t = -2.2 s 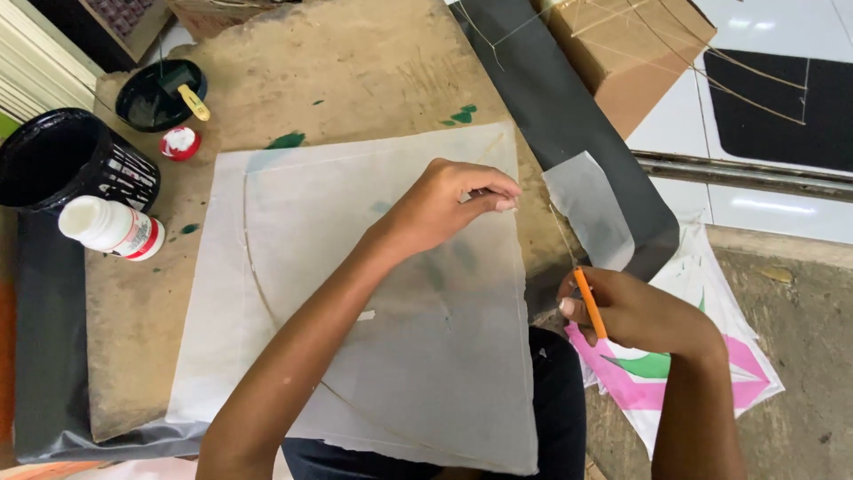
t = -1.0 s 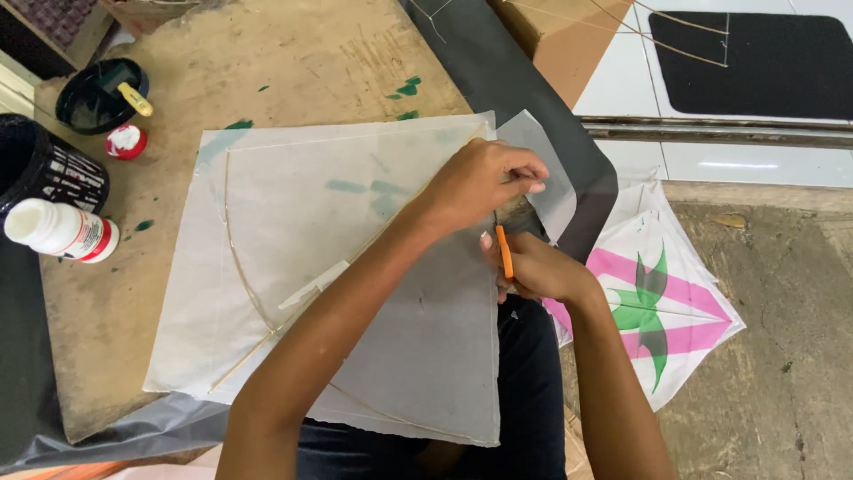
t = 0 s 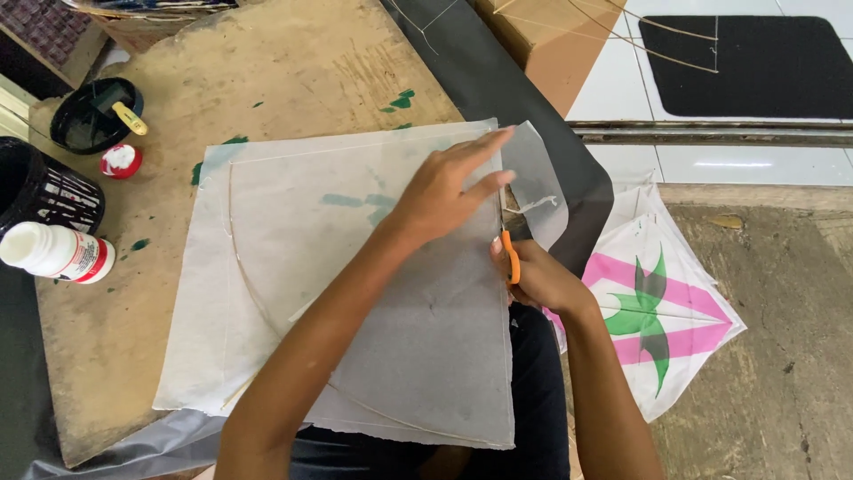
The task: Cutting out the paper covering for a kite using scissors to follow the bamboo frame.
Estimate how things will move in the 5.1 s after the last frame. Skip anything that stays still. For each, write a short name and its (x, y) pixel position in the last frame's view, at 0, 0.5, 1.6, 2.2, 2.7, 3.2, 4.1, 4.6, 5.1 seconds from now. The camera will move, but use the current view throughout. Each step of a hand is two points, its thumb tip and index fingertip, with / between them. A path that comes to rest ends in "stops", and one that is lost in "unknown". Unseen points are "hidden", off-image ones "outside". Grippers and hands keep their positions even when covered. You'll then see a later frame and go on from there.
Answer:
orange-handled scissors: (508, 240) (506, 238) (509, 235) (503, 234) (508, 239) (511, 239) (556, 224) (608, 253) (543, 292)
plain white paper kite with bamboo frame: (349, 280) (345, 277) (335, 272) (332, 267) (332, 268) (332, 268) (333, 270) (333, 275) (332, 295)
translucent paper scrap: (537, 181) (537, 181) (537, 181) (537, 181) (537, 181) (537, 181) (588, 157) hidden hidden
left hand: (510, 176)/(515, 128) (483, 203)/(488, 170) (486, 216)/(482, 182) (486, 217)/(491, 193) (484, 217)/(489, 196) (482, 216)/(486, 194) (474, 210)/(482, 193) (483, 225)/(489, 193) (481, 239)/(486, 206)
right hand: (484, 250)/(503, 283) (478, 252)/(495, 282) (489, 246)/(504, 275) (475, 245)/(497, 275) (487, 256)/(503, 282) (492, 263)/(500, 286) (528, 239)/(531, 247) (658, 291)/(558, 233) (555, 310)/(501, 290)

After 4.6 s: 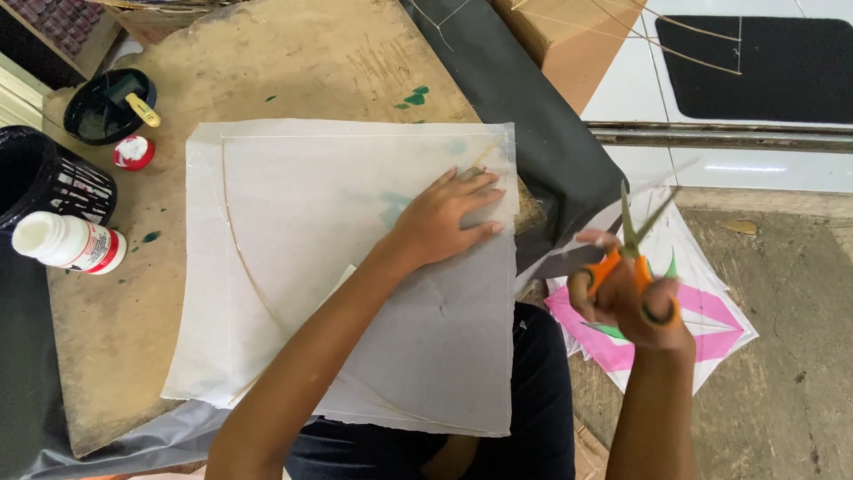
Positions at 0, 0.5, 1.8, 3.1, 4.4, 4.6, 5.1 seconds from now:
orange-handled scissors: (630, 257) (561, 296) (543, 304) (535, 302) (539, 299) (538, 300) (556, 318)
plain white paper kite with bamboo frame: (346, 272) (345, 292) (371, 329) stops
left hand: (499, 225)/(507, 193) (497, 240)/(503, 206) (521, 269)/(535, 242) (513, 264)/(526, 238) stops
right hand: (684, 298)/(577, 236) (574, 315)/(516, 292) (527, 311)/(523, 331) (515, 308)/(518, 327) (526, 301)/(514, 323) (526, 298)/(512, 323) (546, 328)/(528, 338)

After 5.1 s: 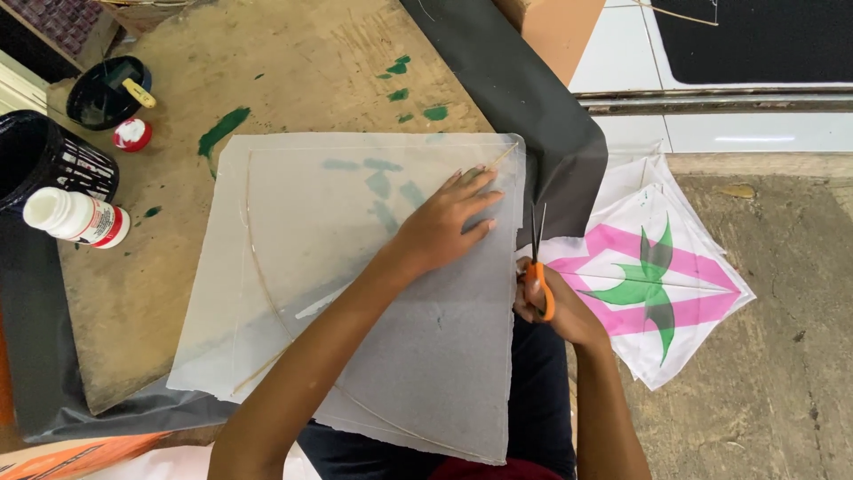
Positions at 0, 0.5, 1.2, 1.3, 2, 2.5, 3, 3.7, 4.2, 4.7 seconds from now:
orange-handled scissors: (537, 269) (525, 270) (522, 257) (523, 257) (521, 255) (521, 255) (523, 256) stops
right hand: (525, 277)/(513, 293) (509, 282)/(512, 305) (506, 257)/(504, 285) (507, 258)/(505, 285) (504, 255)/(508, 286) (504, 256)/(510, 286) (506, 259)/(510, 291) (508, 260)/(509, 290) (510, 265)/(508, 296) (511, 266)/(503, 293)

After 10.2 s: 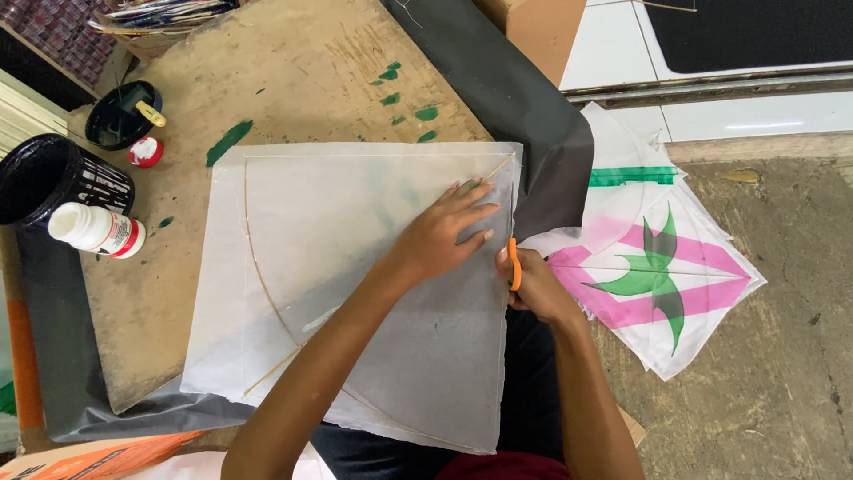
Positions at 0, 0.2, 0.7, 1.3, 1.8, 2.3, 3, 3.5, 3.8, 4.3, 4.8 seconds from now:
left hand: (493, 232)/(504, 204) (488, 226)/(502, 203) (486, 218)/(499, 197) (496, 212)/(510, 190) (499, 216)/(512, 190) stops

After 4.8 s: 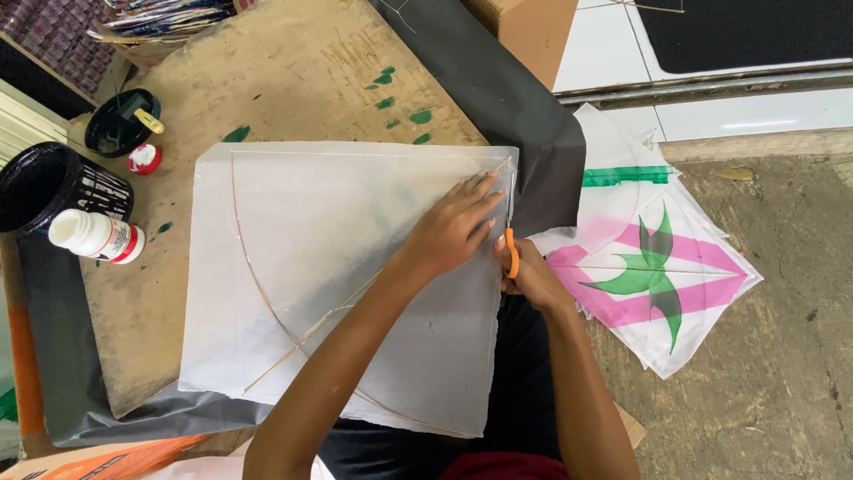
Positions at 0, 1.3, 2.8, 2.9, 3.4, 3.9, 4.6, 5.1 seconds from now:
orange-handled scissors: (509, 236) (510, 236) (510, 236) (511, 237) (513, 237) (510, 241) (513, 242) (512, 254)
right hand: (489, 237)/(499, 268) (488, 241)/(505, 267) (488, 237)/(498, 268) (492, 238)/(498, 268) (495, 235)/(499, 269) (488, 241)/(495, 271) (491, 244)/(498, 274) (503, 257)/(484, 272)

